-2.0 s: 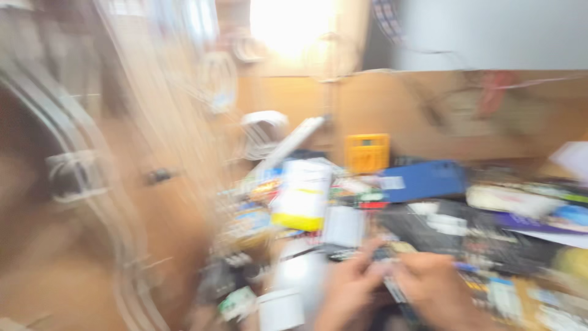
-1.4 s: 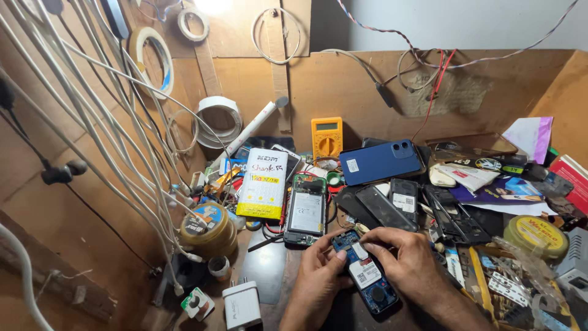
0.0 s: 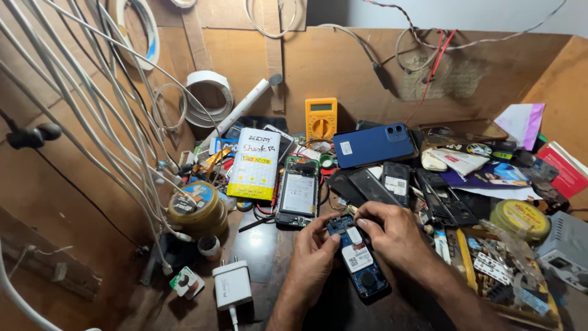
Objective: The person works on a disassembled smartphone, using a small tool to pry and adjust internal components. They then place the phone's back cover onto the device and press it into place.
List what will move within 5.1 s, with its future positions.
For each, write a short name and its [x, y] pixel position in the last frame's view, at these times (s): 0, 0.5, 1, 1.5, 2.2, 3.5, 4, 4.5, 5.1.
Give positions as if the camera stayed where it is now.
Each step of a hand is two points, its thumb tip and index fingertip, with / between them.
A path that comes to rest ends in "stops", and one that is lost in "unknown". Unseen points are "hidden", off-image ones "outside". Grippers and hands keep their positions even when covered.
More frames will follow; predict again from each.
dark blue phone with back removed: [357, 257] [359, 260] [357, 257] [357, 259] [355, 258] [351, 254] stops
small white SIM card: [354, 235] [356, 238] [354, 236] [355, 237] [353, 237] [363, 236] [344, 229] [342, 228] [339, 230]
left hand: [339, 236]/[342, 215] [340, 237]/[343, 217] [340, 235]/[342, 216] [340, 237]/[341, 217] [338, 236]/[338, 218] [329, 231]/[324, 217] stops
right hand: [361, 221]/[358, 217] [362, 222]/[361, 221] [364, 229]/[361, 223] [360, 223]/[357, 219] [351, 241]/[356, 238] [361, 242]/[363, 231] [341, 236]/[348, 226] [342, 236]/[351, 225] [340, 236]/[344, 223]

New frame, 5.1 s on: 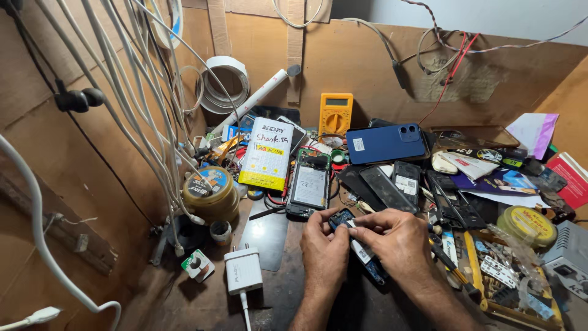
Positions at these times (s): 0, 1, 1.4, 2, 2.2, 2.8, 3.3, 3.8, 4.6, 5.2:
right hand: [353, 230]/[358, 219] [356, 235]/[357, 225] [355, 237]/[357, 228] [378, 230]/[374, 211] [372, 238]/[368, 217] [373, 242]/[371, 224] [374, 234]/[374, 224] [373, 236]/[374, 224] [349, 261]/[351, 224] [360, 256]/[359, 229]

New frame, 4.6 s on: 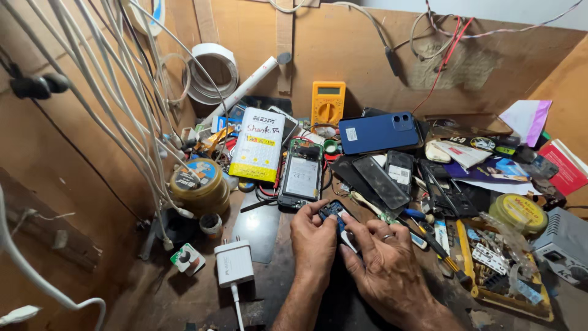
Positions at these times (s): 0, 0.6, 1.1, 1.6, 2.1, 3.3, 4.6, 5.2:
right hand: [341, 251]/[342, 214] [351, 246]/[351, 219] [357, 243]/[357, 219] [349, 252]/[349, 212] [369, 240]/[360, 217] [367, 227]/[373, 215] [347, 216]/[366, 201] [346, 218]/[366, 201]

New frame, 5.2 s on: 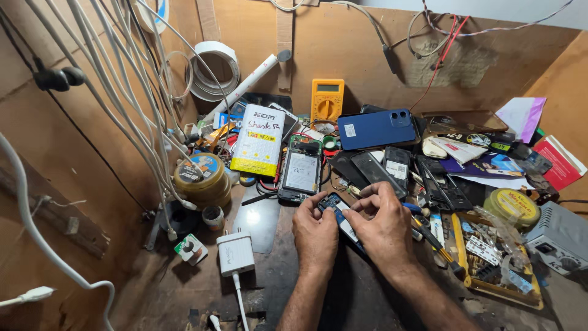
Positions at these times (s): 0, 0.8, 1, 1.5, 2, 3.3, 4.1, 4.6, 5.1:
right hand: [346, 212]/[365, 196] [348, 212]/[370, 197] [349, 211]/[370, 198] [351, 233]/[355, 207] [346, 247]/[354, 210] [352, 241]/[353, 206] [348, 251]/[348, 204] [353, 235]/[354, 208] [354, 234]/[353, 212]

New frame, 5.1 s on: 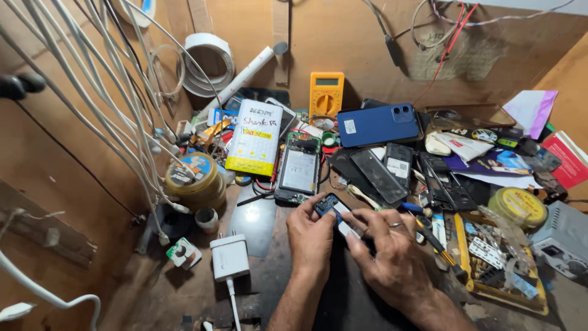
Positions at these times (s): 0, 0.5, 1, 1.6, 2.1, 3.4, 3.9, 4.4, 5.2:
right hand: [350, 239]/[349, 216] [380, 215]/[376, 202] [352, 206]/[354, 209] [349, 208]/[357, 213] [352, 210]/[357, 214] [344, 212]/[354, 206] [357, 207]/[363, 202] [341, 213]/[355, 208] [357, 210]/[358, 204]

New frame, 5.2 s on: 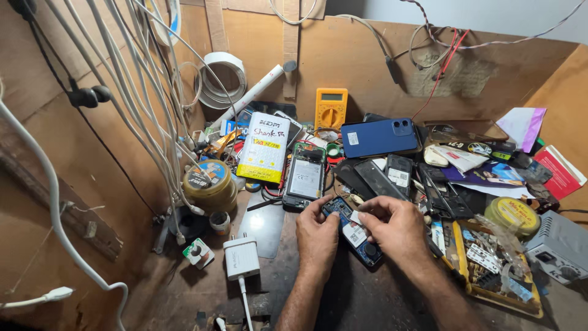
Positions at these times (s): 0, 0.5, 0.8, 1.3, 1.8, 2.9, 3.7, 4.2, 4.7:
dark blue phone with back removed: [353, 232] [352, 221] [349, 217] [345, 216] stops
small white SIM card: [356, 217] [364, 211] [351, 211] [350, 204] [336, 204] stops
left hand: [336, 212]/[331, 196] [331, 208]/[323, 194] stops
right hand: [362, 215]/[362, 210] [368, 204]/[364, 201] [353, 215]/[353, 201] [351, 210]/[354, 197] [338, 210]/[339, 198] [340, 212]/[341, 199] [341, 210]/[343, 199] [348, 218]/[344, 192] [343, 230]/[342, 201]

